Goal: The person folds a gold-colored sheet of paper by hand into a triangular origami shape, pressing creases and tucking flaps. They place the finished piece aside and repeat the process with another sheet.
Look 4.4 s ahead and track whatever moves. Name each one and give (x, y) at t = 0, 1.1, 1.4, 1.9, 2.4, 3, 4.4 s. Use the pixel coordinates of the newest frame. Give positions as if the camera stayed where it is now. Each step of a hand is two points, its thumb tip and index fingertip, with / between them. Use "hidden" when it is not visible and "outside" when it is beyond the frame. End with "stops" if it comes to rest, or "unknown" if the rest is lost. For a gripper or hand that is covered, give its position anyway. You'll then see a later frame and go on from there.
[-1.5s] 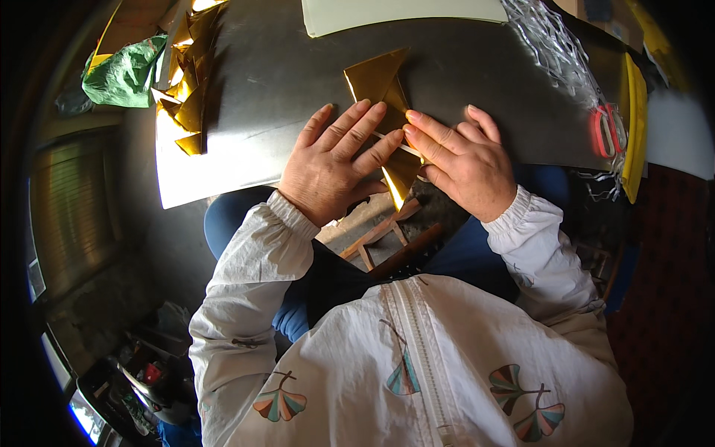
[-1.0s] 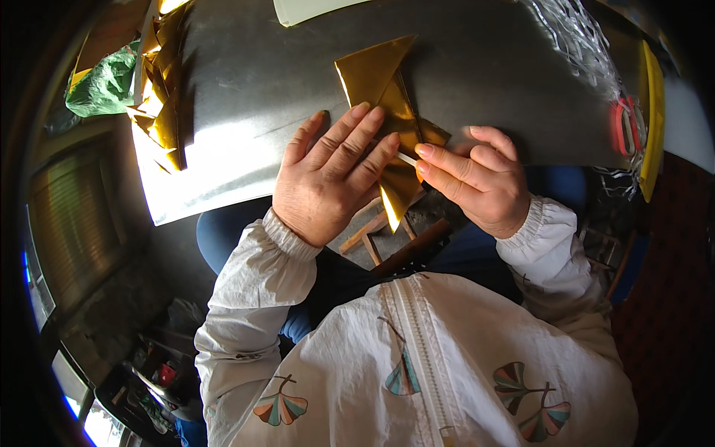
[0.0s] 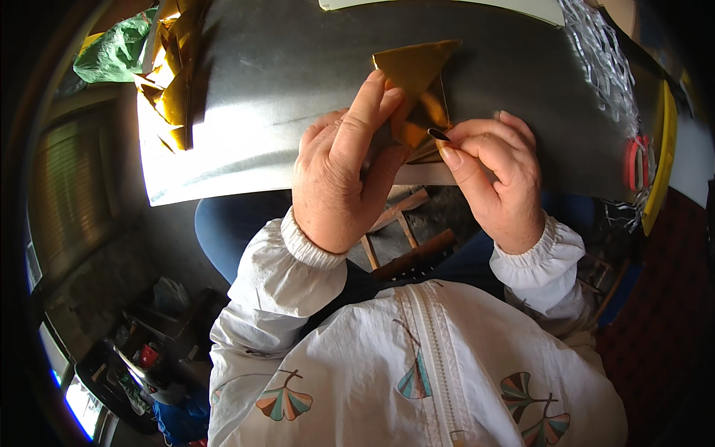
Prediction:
folded gold foil paper sheet: (418, 103) (420, 96) (424, 95) (419, 94) (425, 93) (422, 86) (413, 94)
left hand: (370, 138)/(376, 66) (384, 129)/(367, 55) (395, 125)/(370, 41) (400, 118)/(388, 39) (395, 120)/(387, 40) (399, 106)/(391, 33) (378, 97)/(392, 50)
right hand: (448, 149)/(454, 150) (448, 139)/(456, 144) (448, 136)/(456, 145) (440, 125)/(457, 148) (437, 124)/(458, 151) (432, 122)/(453, 144) (413, 123)/(446, 132)

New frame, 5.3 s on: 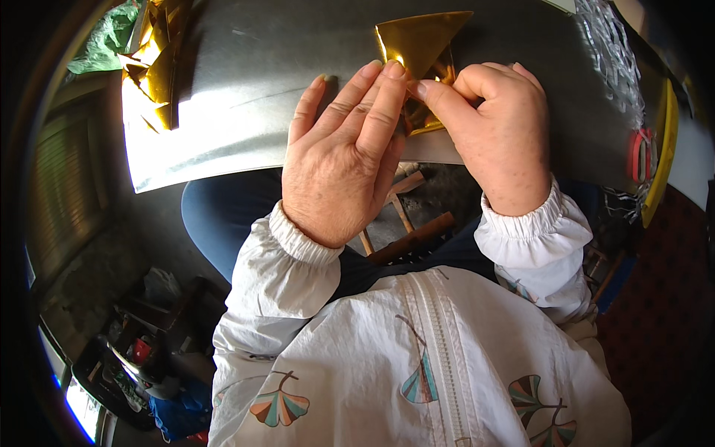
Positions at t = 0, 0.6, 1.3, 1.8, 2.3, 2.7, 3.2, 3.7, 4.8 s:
left hand: (388, 134)/(403, 66) (398, 119)/(381, 50) (393, 123)/(373, 54) (399, 122)/(375, 52) (408, 118)/(384, 51) (407, 118)/(385, 54) (395, 120)/(393, 59) (406, 125)/(395, 61) (451, 185)/(446, 109)
right hand: (422, 87)/(455, 108) (423, 82)/(446, 100) (443, 93)/(422, 90) (443, 87)/(448, 95) (442, 79)/(461, 94) (446, 88)/(468, 97) (444, 74)/(466, 85) stops

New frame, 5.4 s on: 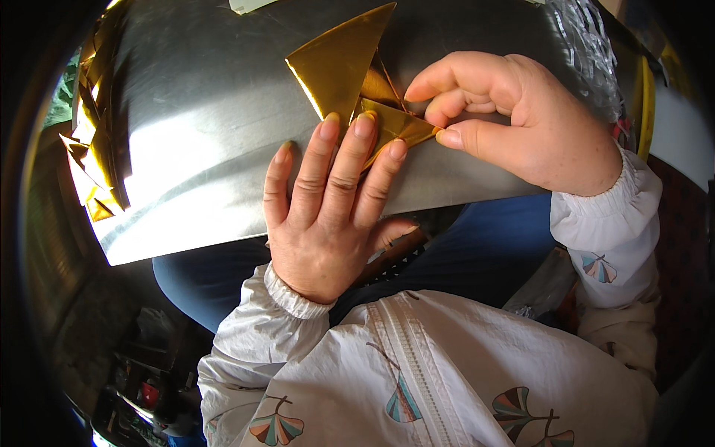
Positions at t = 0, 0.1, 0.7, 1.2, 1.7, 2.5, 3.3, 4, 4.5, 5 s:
left hand: (418, 219)/(395, 137) (419, 220)/(395, 137) (423, 222)/(384, 135) (425, 225)/(382, 138) (425, 218)/(383, 134) (423, 210)/(374, 135) (424, 221)/(382, 133) (420, 215)/(378, 133) (420, 214)/(391, 132) (367, 231)/(330, 162)
right hand: (449, 126)/(414, 96) (456, 129)/(416, 90) (465, 134)/(437, 78) (468, 136)/(441, 76) (448, 132)/(449, 114) (441, 112)/(448, 114) (447, 105)/(454, 109) (433, 187)/(416, 136) (478, 166)/(478, 119) (403, 199)/(397, 135)

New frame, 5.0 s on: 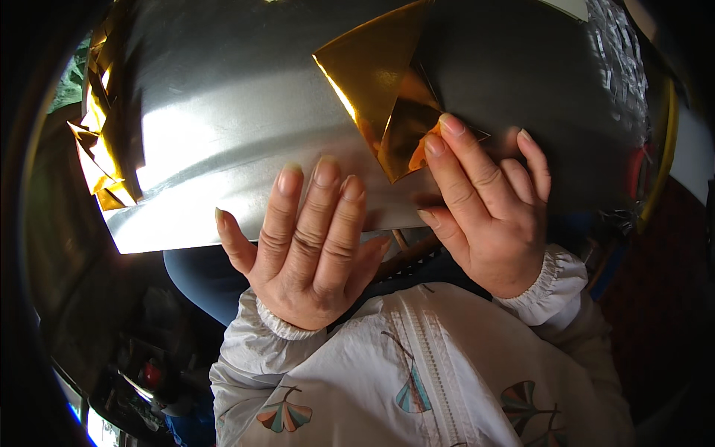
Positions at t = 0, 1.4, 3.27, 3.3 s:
folded gold foil paper sheet: (394, 103) (389, 84) stops
left hand: (390, 240)/(359, 170) (402, 195)/(370, 73) unknown
right hand: (428, 208)/(428, 145) (420, 195)/(406, 132) (383, 196)/(402, 109) (383, 194)/(402, 108)

